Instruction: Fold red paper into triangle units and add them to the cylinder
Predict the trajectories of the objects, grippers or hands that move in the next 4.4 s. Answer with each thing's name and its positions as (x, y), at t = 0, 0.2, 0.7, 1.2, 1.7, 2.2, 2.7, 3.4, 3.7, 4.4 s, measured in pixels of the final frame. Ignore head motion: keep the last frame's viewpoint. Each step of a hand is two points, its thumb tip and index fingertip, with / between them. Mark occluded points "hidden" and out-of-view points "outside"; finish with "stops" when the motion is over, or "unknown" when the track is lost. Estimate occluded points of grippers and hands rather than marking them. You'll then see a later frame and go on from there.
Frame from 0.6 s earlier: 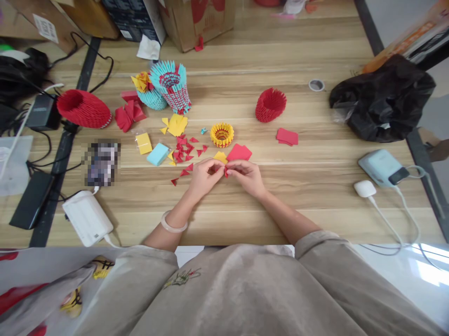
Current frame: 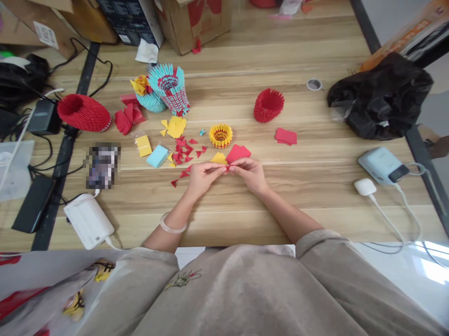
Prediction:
small red paper folded into a triangle unit: (228, 168) (228, 170) (227, 172) (227, 171) (228, 171) (226, 169) (225, 175) (220, 175) (220, 175) (224, 171)
right hand: (230, 169)/(232, 166) (231, 171)/(232, 168) (230, 168)/(232, 169) (230, 167)/(231, 166) (231, 169)/(233, 168) (228, 174)/(226, 165) (229, 170)/(229, 167) (232, 177)/(225, 179) (232, 178)/(225, 180) (228, 177)/(224, 175)

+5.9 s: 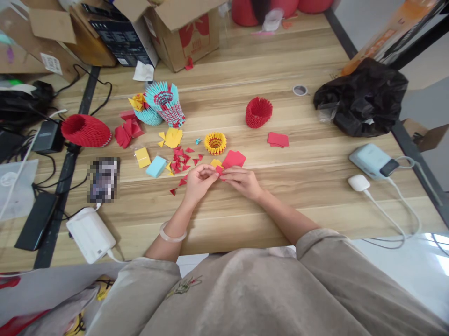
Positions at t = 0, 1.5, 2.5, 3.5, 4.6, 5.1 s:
small red paper folded into a triangle unit: (219, 171) (221, 174) (225, 178) stops
left hand: (221, 174)/(215, 171) (220, 179)/(214, 167) (224, 177)/(223, 175) (224, 176)/(222, 175) (224, 179)/(225, 176) (225, 179)/(227, 178)
right hand: (225, 180)/(219, 181) (226, 173)/(228, 171) (224, 173)/(225, 178) stops

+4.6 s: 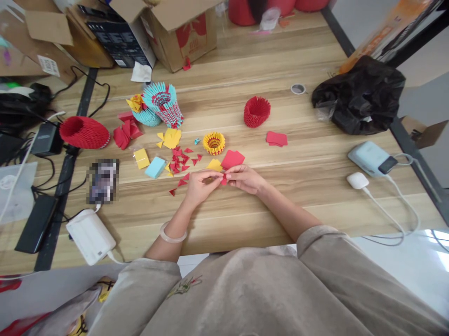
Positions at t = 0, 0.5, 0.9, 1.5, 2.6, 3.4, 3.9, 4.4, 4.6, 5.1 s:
right hand: (226, 177)/(225, 174) (225, 178)/(226, 176) (226, 175)/(227, 176) (224, 172)/(224, 177) (224, 176)/(223, 177) (223, 177)/(226, 178) (224, 176)/(227, 177) (224, 178)/(222, 180) (225, 181)/(219, 183) (222, 178)/(223, 180)

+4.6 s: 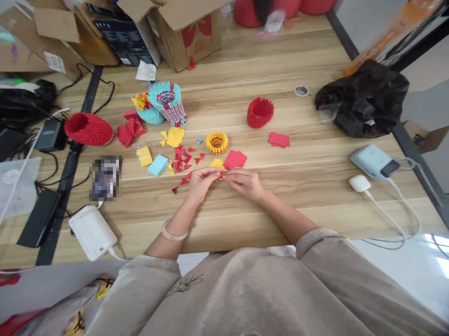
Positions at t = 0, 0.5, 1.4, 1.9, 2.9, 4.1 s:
small red paper folded into a triangle unit: (222, 175) (223, 175) (224, 176) (224, 178) (228, 184) (227, 182)
left hand: (223, 174)/(221, 170) (225, 175)/(223, 171) (226, 175)/(212, 171) (227, 178)/(215, 176) (226, 186)/(222, 188) (230, 183)/(221, 180)
right hand: (228, 180)/(222, 182) (225, 177)/(226, 179) (225, 177)/(226, 177) (226, 179)/(227, 179) (229, 181)/(231, 180) (228, 183)/(234, 181)

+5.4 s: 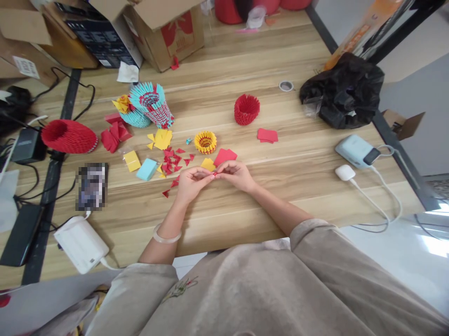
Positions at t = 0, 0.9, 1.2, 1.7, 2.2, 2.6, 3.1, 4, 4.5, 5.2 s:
small red paper folded into a triangle unit: (215, 174) (215, 173) (204, 170) (182, 161) hidden hidden hidden hidden hidden hidden
small red paper sheet: hidden hidden hidden hidden (223, 157) (222, 159) (218, 166) (206, 170) (212, 174) (215, 174)
left hand: (217, 177)/(211, 174) (215, 177)/(214, 172) (206, 170)/(206, 169) (183, 161)/(183, 158) (184, 165)/(183, 158) (212, 174)/(214, 167) (216, 176)/(218, 167) (206, 167)/(201, 165) (213, 172)/(208, 169) (217, 174)/(214, 170)
right hand: (217, 177)/(219, 173) (215, 176)/(217, 177) (220, 166)/(221, 164) (224, 164)/(222, 163) (225, 163)/(223, 164) (221, 169)/(226, 171) (225, 166)/(224, 167) (225, 162)/(229, 151) (216, 174)/(217, 170) (217, 172)/(220, 171)

